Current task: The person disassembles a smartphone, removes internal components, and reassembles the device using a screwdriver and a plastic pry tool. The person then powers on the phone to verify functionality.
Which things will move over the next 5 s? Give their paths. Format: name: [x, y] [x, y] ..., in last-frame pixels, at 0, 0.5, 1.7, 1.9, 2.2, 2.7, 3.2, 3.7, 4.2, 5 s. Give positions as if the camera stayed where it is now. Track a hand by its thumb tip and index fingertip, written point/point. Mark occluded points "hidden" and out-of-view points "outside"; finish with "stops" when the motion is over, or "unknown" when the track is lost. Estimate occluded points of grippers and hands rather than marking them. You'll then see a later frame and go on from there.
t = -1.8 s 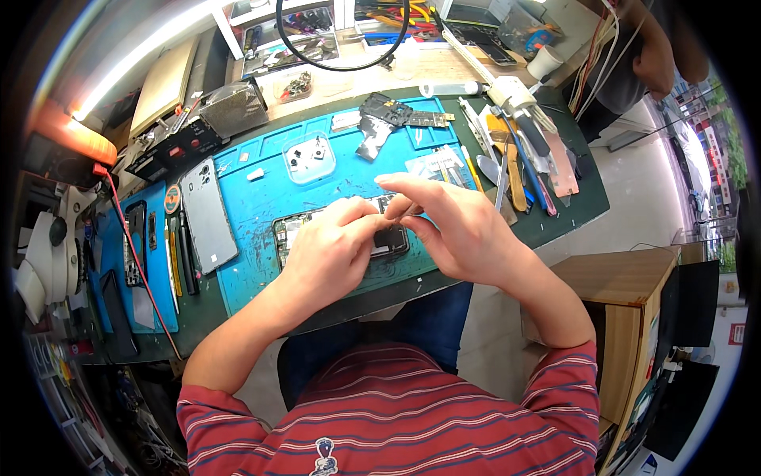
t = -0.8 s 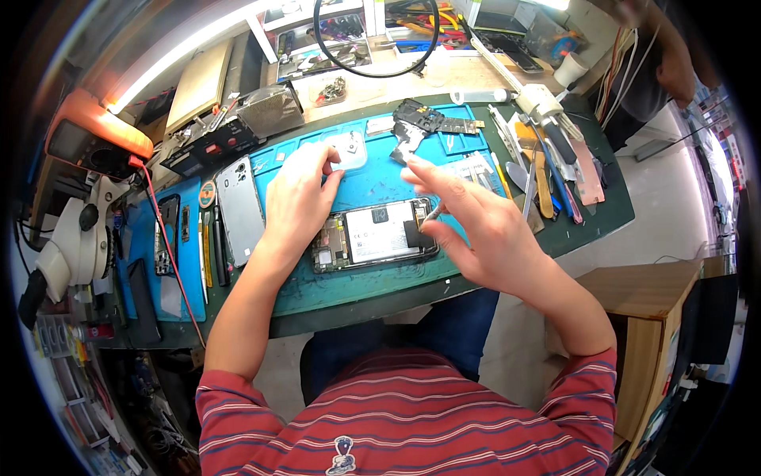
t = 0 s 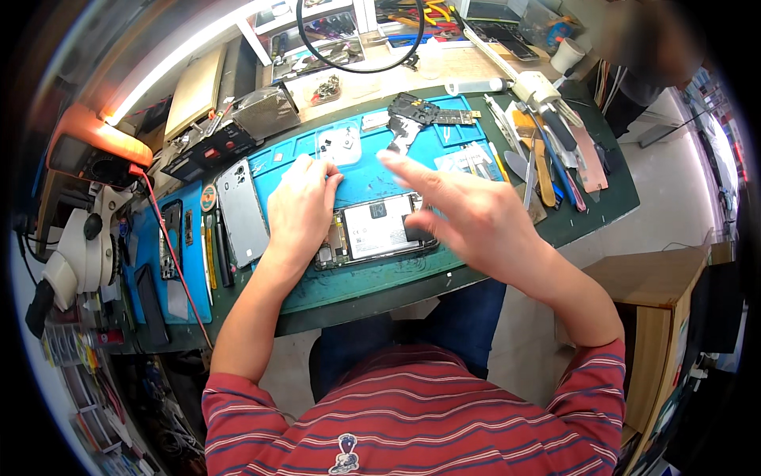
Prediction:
silver precision screwdriver: [426, 205] [461, 150] [443, 181] [456, 176] [464, 179] [464, 193] [458, 209] [454, 222] [444, 224] [462, 217]
left hand: [337, 178]/[330, 176] [366, 193]/[368, 169] [397, 214]/[398, 191] [409, 211]/[412, 182] [398, 224]/[424, 196] [384, 231]/[426, 208] [395, 242]/[427, 220] [321, 156]/[324, 138] [329, 143]/[328, 132] [333, 135]/[334, 124]
right hand: [422, 214]/[389, 159] [447, 162]/[453, 84] [428, 201]/[419, 148] [441, 186]/[436, 139] [453, 185]/[448, 137] [452, 200]/[446, 161] [451, 215]/[441, 183] [443, 234]/[433, 174] [443, 225]/[421, 165] [463, 223]/[444, 166]

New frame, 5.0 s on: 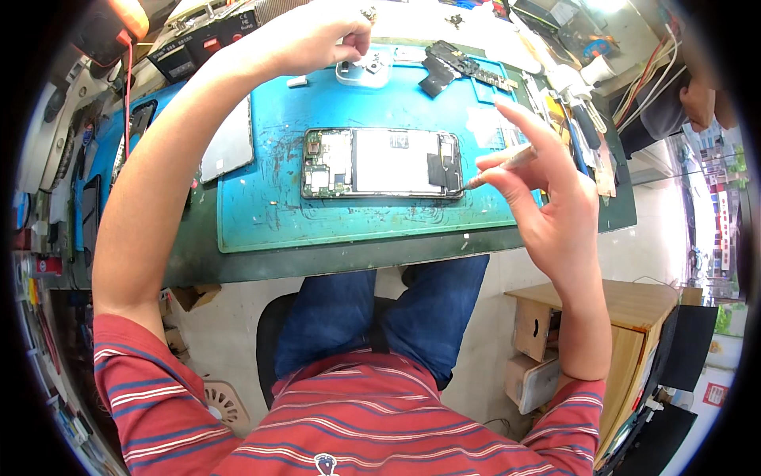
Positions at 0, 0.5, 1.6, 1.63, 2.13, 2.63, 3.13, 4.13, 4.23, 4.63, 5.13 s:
silver precision screwdriver: [502, 167] [499, 171] [473, 178] [471, 178] [471, 176] [484, 164] [486, 174] [554, 146] [563, 134] [561, 136] [550, 125]
left hand: [352, 59]/[355, 51] [364, 54]/[365, 46] [359, 62]/[352, 55] [359, 62]/[352, 56] [359, 58]/[354, 54] [348, 53]/[346, 47] [360, 53]/[362, 49] [396, 30]/[376, 33] [430, 65]/[397, 78] [460, 115]/[462, 129] [446, 103]/[453, 124]
right hand: [496, 175]/[498, 102] [476, 181]/[487, 99] [468, 182]/[467, 110] [467, 183]/[466, 111] [461, 181]/[456, 112] [476, 174]/[474, 97] [477, 183]/[479, 106] [539, 146]/[569, 81] [558, 134]/[590, 75] [565, 134]/[594, 85] [550, 126]/[579, 82]

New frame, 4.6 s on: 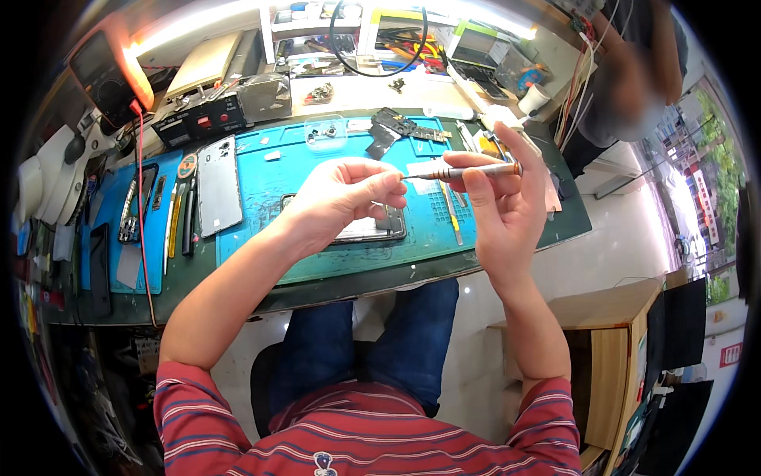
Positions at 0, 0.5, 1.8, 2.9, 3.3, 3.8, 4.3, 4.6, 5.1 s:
silver precision screwdriver: [468, 173] [460, 166] [416, 164] [406, 170] [409, 166] [408, 164] [407, 163] [402, 157] [420, 147]
left hand: [394, 172]/[399, 183] [382, 165]/[392, 180] [368, 195]/[394, 188] [310, 137]/[313, 132] [319, 132]/[320, 124] [321, 126]/[317, 124] [323, 113]/[320, 108] [324, 122]/[330, 112] [361, 192]/[357, 188]
right hand: [469, 170]/[493, 124] [459, 167]/[481, 125] [409, 167]/[408, 134] [413, 169]/[403, 116] [414, 168]/[408, 115] [413, 166]/[405, 114] [399, 160]/[391, 107] [404, 155]/[392, 106] [419, 150]/[420, 96]

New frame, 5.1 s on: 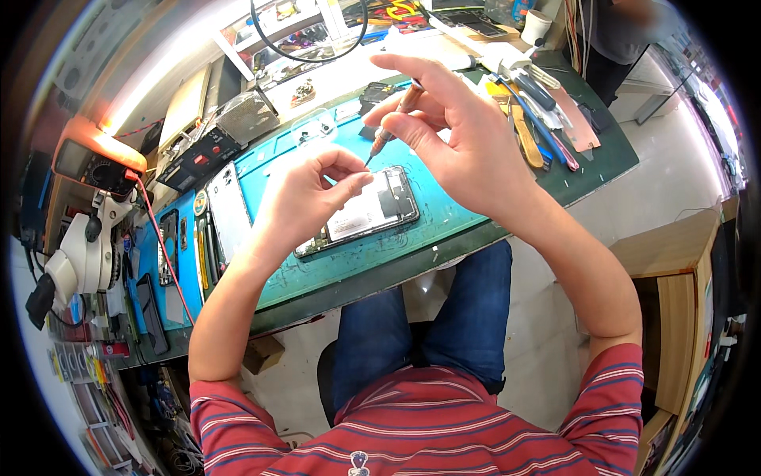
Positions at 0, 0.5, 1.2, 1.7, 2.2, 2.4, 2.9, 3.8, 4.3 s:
silver precision screwdriver: [396, 119] [401, 132] [389, 142] [390, 144] [392, 137] [392, 133] [385, 134] [383, 121] [396, 121]
left hand: [364, 181]/[361, 177] [379, 190]/[373, 182] [371, 184]/[385, 174] [370, 183]/[382, 172] [307, 131]/[304, 125] [316, 128]/[313, 123] [310, 118]/[305, 116] [359, 178]/[360, 153] [364, 178]/[364, 154]
right hand: [397, 122]/[374, 64] [397, 141]/[383, 89] [390, 139]/[369, 104] [397, 139]/[365, 112] [383, 140]/[362, 85] [378, 143]/[363, 80] [394, 132]/[354, 90] [381, 128]/[358, 70] [396, 127]/[382, 63]

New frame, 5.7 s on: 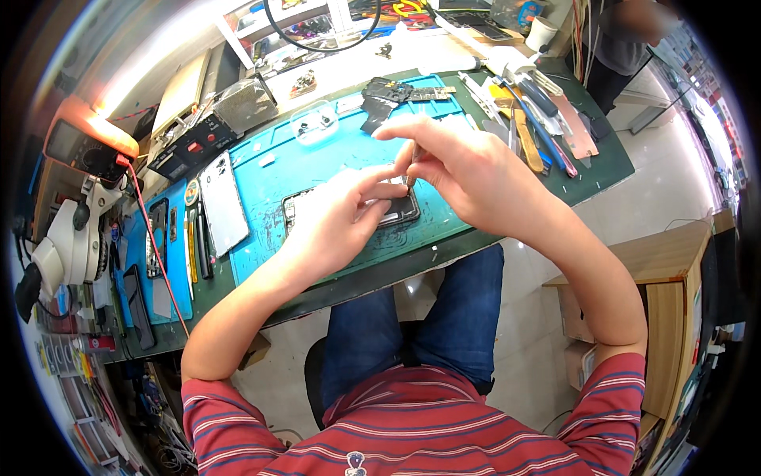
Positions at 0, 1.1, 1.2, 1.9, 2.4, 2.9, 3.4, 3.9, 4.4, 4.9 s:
silver precision screwdriver: [414, 164] [413, 164] [413, 164] [410, 155] [407, 156] [408, 155] [409, 160] [428, 104] [421, 112] [429, 138]
left hand: [384, 204]/[398, 172] [314, 122]/[312, 117] [315, 124]/[314, 118] [317, 116]/[312, 110] [309, 108]/[307, 104] [308, 110]/[312, 100] [336, 162]/[340, 151] [358, 149]/[359, 125] [375, 159]/[376, 130] [395, 181]/[405, 157]
right hand: [419, 167]/[382, 128] [411, 162]/[386, 100] [410, 165]/[384, 104] [411, 160]/[387, 101] [414, 154]/[378, 106] [411, 163]/[374, 108] [412, 165]/[377, 116] [421, 110]/[424, 50] [422, 111]/[419, 54] [429, 137]/[420, 98]

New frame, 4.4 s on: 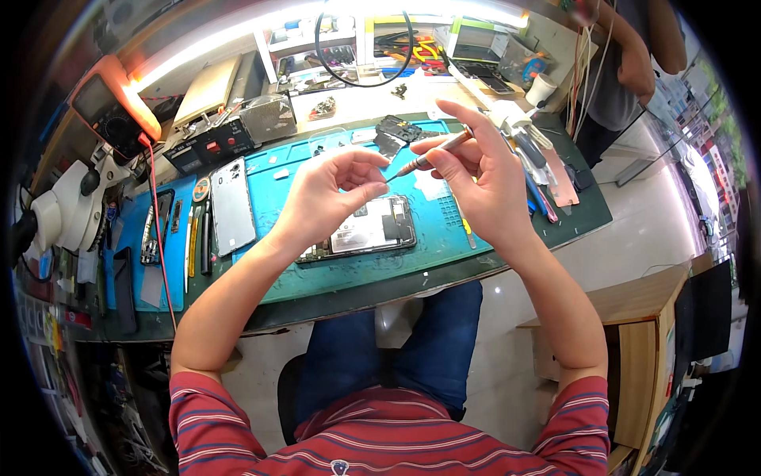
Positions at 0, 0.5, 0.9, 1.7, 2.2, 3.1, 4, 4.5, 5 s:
silver precision screwdriver: [432, 154] [434, 177] [421, 183] [421, 180] [421, 179] [419, 171] [458, 166] stops
thin yellow-handled pry tool: [467, 228] [467, 228] [467, 228] [467, 228] [467, 228] [467, 228] [441, 245] [428, 253] [426, 254]
left hand: [382, 189]/[386, 164] [396, 211]/[406, 191] [387, 218]/[404, 196] [351, 184]/[347, 178] [345, 172]/[343, 166] [327, 141]/[330, 124] [395, 284]/[404, 225] [399, 281]/[399, 227] [398, 272]/[399, 203]
right hand: [432, 153]/[437, 104] [433, 176]/[431, 141] [420, 189]/[407, 156] [414, 181]/[408, 128] [413, 183]/[406, 129] [419, 173]/[413, 119] [444, 212]/[433, 189] [434, 248]/[408, 218] [438, 250]/[407, 216]

